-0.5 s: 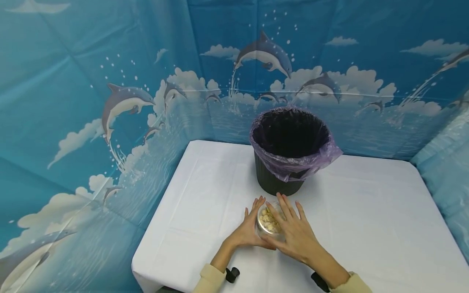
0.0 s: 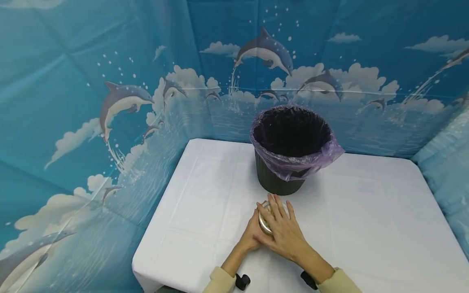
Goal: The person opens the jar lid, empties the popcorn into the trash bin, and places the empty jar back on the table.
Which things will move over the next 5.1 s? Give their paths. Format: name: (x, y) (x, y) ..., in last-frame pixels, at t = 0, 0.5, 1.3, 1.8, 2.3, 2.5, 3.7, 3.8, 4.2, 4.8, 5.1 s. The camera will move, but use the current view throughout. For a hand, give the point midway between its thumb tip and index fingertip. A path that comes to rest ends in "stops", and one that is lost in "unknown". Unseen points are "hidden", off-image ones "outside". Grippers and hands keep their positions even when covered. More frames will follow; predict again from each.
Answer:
clear round jar lid: (271, 216) (271, 216) (273, 217) (276, 209) (270, 217) (270, 212) (276, 212) (277, 213) (273, 215) (325, 208) (327, 216)
right hand: (264, 219) (265, 215) (266, 221) (268, 207) (265, 221) (266, 214) (268, 205) (269, 204) (269, 222) (314, 203) (321, 212)

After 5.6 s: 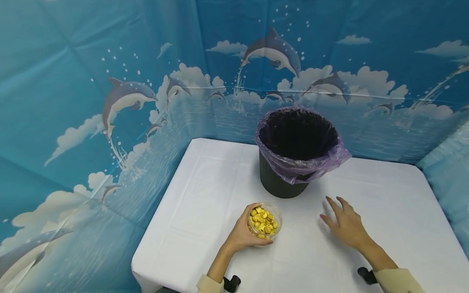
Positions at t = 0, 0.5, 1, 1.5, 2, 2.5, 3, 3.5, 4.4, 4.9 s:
clear plastic jar: (264, 224) (258, 228) (247, 200) (245, 129) (267, 110) (267, 107) (274, 103) (275, 98) (284, 93) (285, 96)
yellow popcorn: (262, 222) (257, 225) (246, 198) (243, 129) (265, 113) (270, 113) (280, 114) (284, 121) (291, 140) hidden
left hand: (274, 222) (269, 225) (257, 197) (253, 128) (278, 111) (282, 109) (290, 103) (292, 98) (308, 95) (308, 99)
right hand: (331, 205) (352, 125) (328, 127) (329, 128) stops

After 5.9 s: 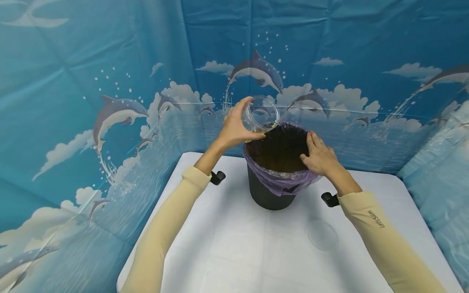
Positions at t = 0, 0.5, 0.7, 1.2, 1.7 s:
clear plastic jar: (259, 116) (217, 166) (227, 190) (259, 221) (263, 226)
left hand: (266, 116) (227, 162) (236, 187) (269, 220) (273, 224)

